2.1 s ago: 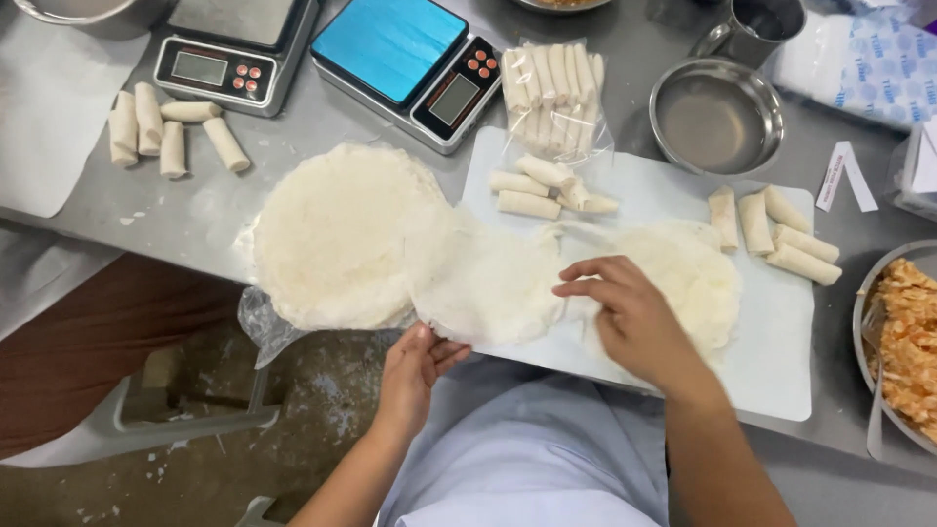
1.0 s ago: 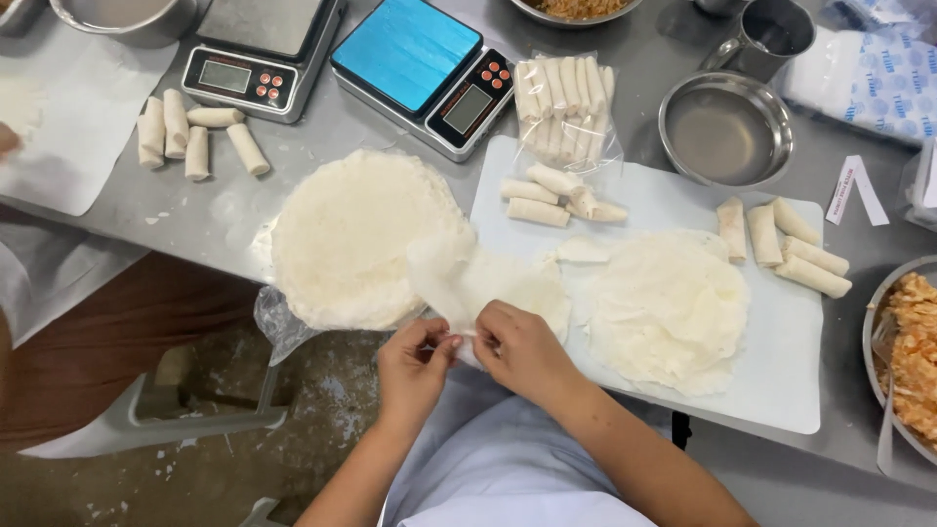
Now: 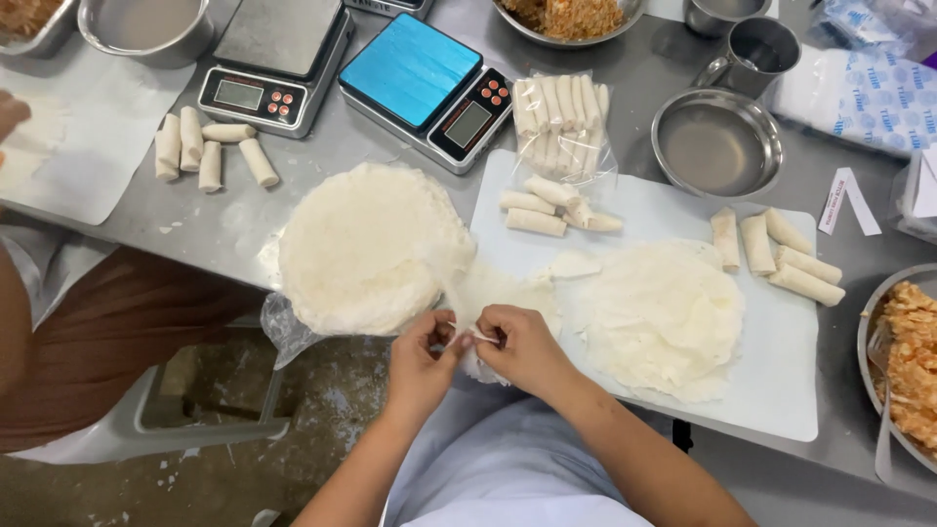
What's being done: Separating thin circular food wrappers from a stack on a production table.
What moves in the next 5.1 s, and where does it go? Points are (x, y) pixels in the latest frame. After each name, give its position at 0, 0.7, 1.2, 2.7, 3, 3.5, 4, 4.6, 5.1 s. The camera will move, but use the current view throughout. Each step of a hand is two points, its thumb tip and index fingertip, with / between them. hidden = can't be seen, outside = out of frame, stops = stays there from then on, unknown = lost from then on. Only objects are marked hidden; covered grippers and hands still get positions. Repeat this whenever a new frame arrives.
thin white circular wrapper sheets: (480, 300) (477, 305) (488, 318) (523, 317) (521, 317) (527, 314) (522, 316) (556, 339) (507, 289)
left hand: (467, 340)/(458, 327) (468, 343)/(461, 333) (467, 337)/(469, 337) (501, 315)/(509, 295) (488, 307)/(507, 286) (504, 304)/(505, 303) (496, 300)/(498, 306) (511, 328)/(489, 310) (452, 311)/(455, 295)
right hand: (474, 342)/(495, 344) (482, 334)/(479, 319) (480, 323)/(483, 325) (544, 311)/(522, 306) (532, 306)/(534, 307) (539, 306)/(546, 308) (534, 297)/(545, 300) (548, 277)/(539, 265) (482, 328)/(486, 319)

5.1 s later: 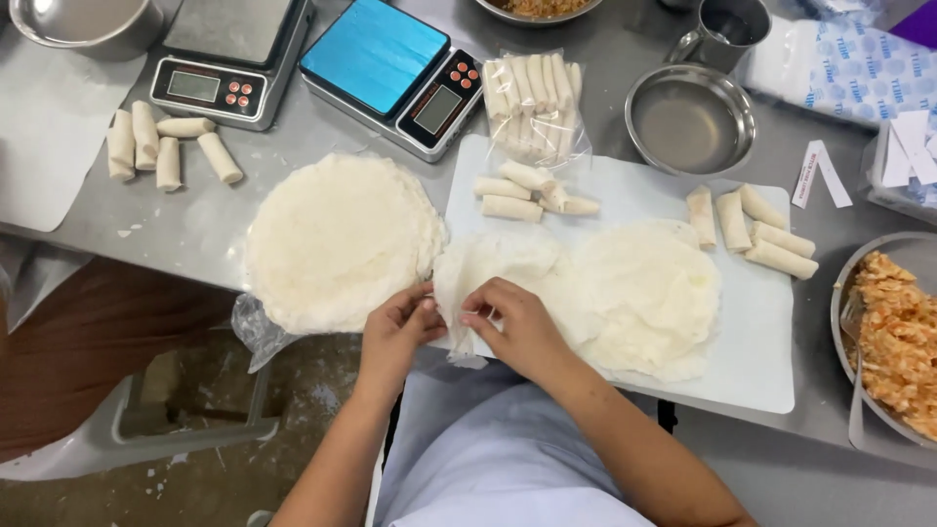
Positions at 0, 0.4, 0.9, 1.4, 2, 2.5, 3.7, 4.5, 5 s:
thin white circular wrapper sheets: (486, 278) (489, 272) (490, 276) (494, 288) (496, 284) (490, 296) (494, 301) stops
left hand: (431, 304)/(434, 287) (450, 288)/(438, 263) (459, 300)/(456, 288) (454, 318)/(469, 295) (458, 302)/(465, 287) (457, 303)/(465, 293) (474, 305)/(486, 289) (467, 303)/(473, 284) (471, 307)/(471, 294)
right hand: (462, 320)/(465, 310) (447, 305)/(463, 287) (467, 301)/(470, 302) (481, 300)/(484, 311) (485, 300)/(490, 309) (504, 271)/(513, 273) (506, 301)/(511, 292) (519, 287)/(524, 286) (511, 306)/(528, 314)

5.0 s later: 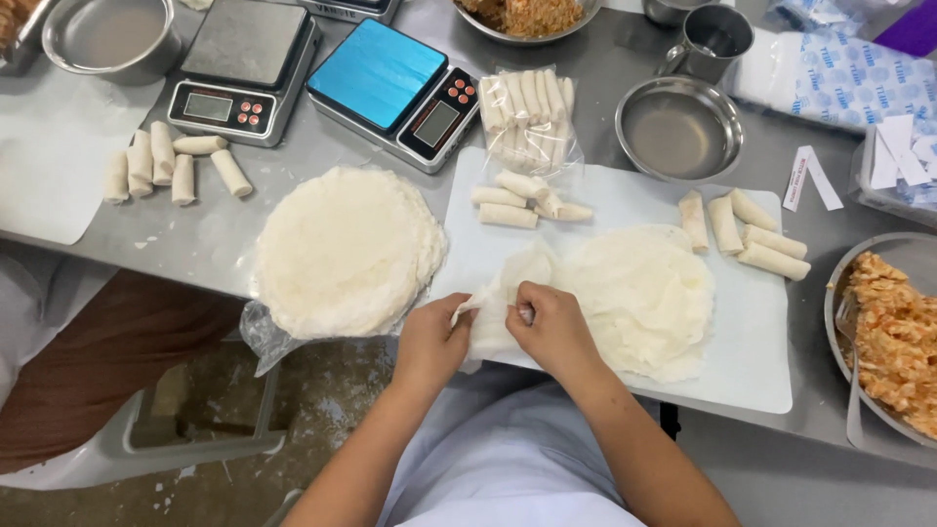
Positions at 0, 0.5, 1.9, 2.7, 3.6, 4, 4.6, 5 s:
thin white circular wrapper sheets: (495, 305) (494, 305) (496, 292) (510, 293) (514, 312) stops
left hand: (469, 312)/(469, 300) (477, 304)/(468, 289) (481, 295)/(468, 285) (466, 272)/(469, 269) (496, 289)/(491, 281) (494, 278)/(489, 278) (489, 282)/(493, 280) (489, 280)/(500, 291)
right hand: (509, 311)/(525, 319) (508, 334)/(515, 301) (494, 344)/(509, 341) (538, 252)/(561, 261) (528, 298)/(533, 279) (527, 283)/(537, 283) (529, 283)/(525, 283) (519, 287)/(520, 287)

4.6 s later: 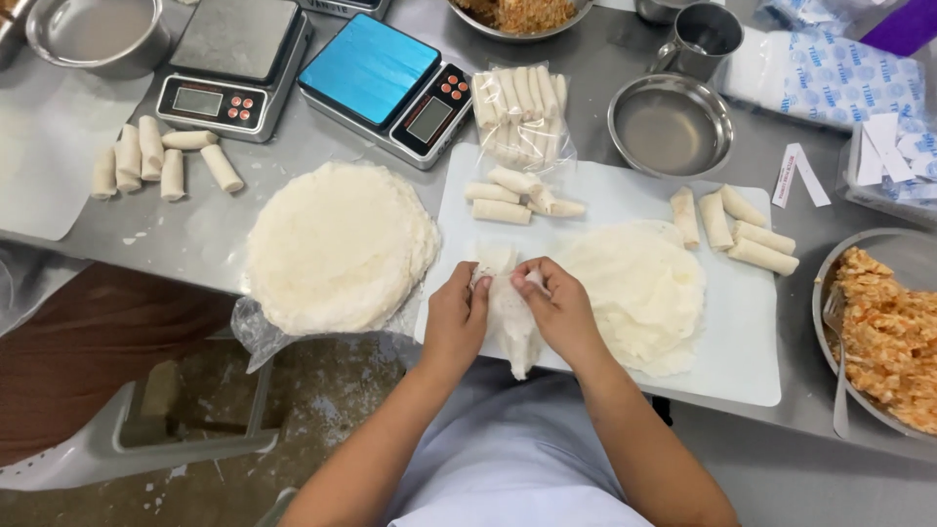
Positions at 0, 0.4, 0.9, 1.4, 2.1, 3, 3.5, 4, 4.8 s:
left hand: (482, 279)/(486, 278) (482, 277)/(494, 288) (486, 284)/(481, 291) (485, 285)/(483, 290) (493, 296)/(487, 284) (487, 300)/(486, 276) (489, 306)/(487, 273) (515, 300)/(497, 304) (510, 296)/(505, 283)
right hand: (522, 280)/(518, 280) (512, 284)/(514, 284) (528, 291)/(534, 295) (519, 290)/(525, 291) (506, 299)/(520, 286) (523, 300)/(534, 297) (558, 295)/(536, 274) (524, 299)/(524, 292) (533, 286)/(546, 275)

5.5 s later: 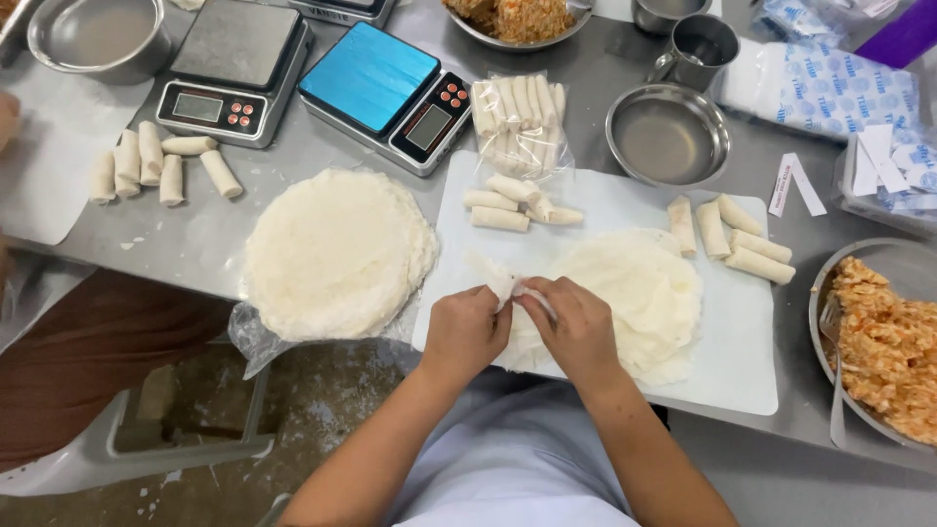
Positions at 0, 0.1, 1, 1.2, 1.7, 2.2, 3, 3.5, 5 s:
thin white circular wrapper sheets: (515, 310) (520, 312) (498, 296) (497, 295) (496, 301) (498, 305) (495, 299) (494, 300) (503, 299)
left hand: (503, 301)/(490, 325) (499, 299)/(491, 320) (475, 277)/(472, 308) (503, 278)/(497, 268) (489, 285)/(480, 284) (502, 306)/(485, 297) (476, 314)/(462, 321) (474, 306)/(457, 323) (469, 301)/(464, 308)
right hand: (527, 291)/(529, 287) (539, 282)/(544, 285) (527, 307)/(537, 313) (522, 306)/(520, 288) (527, 291)/(536, 292) (515, 301)/(522, 301) (518, 322)/(516, 301) (519, 309)/(519, 291) (529, 303)/(521, 287)

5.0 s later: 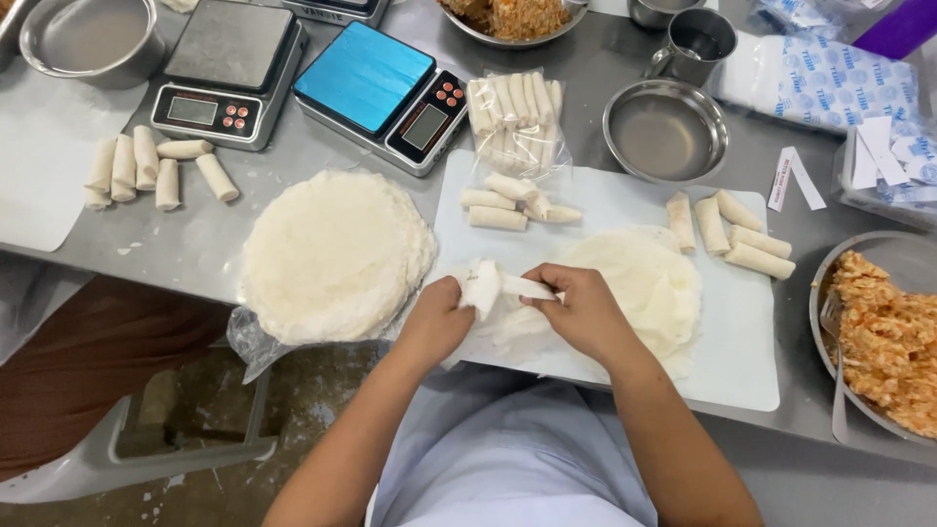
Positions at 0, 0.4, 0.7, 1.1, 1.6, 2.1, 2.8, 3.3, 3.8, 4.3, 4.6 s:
left hand: (467, 303)/(462, 310) (447, 315)/(447, 318) (500, 322)/(492, 304) (511, 293)/(480, 296) (488, 297)/(473, 308) (494, 294)/(488, 285) (486, 278)/(488, 277) (493, 308)/(479, 304) (485, 300)/(489, 289) (497, 297)/(499, 275) (497, 296)/(500, 279)
right hand: (527, 303)/(519, 288) (559, 321)/(566, 306) (528, 336)/(529, 312) (520, 294)/(521, 282) (512, 282)/(507, 279) (523, 275)/(520, 276) (525, 274)/(519, 280) (513, 291)/(527, 296) (511, 289)/(518, 290) (517, 288)/(517, 290) (518, 284)/(520, 285)

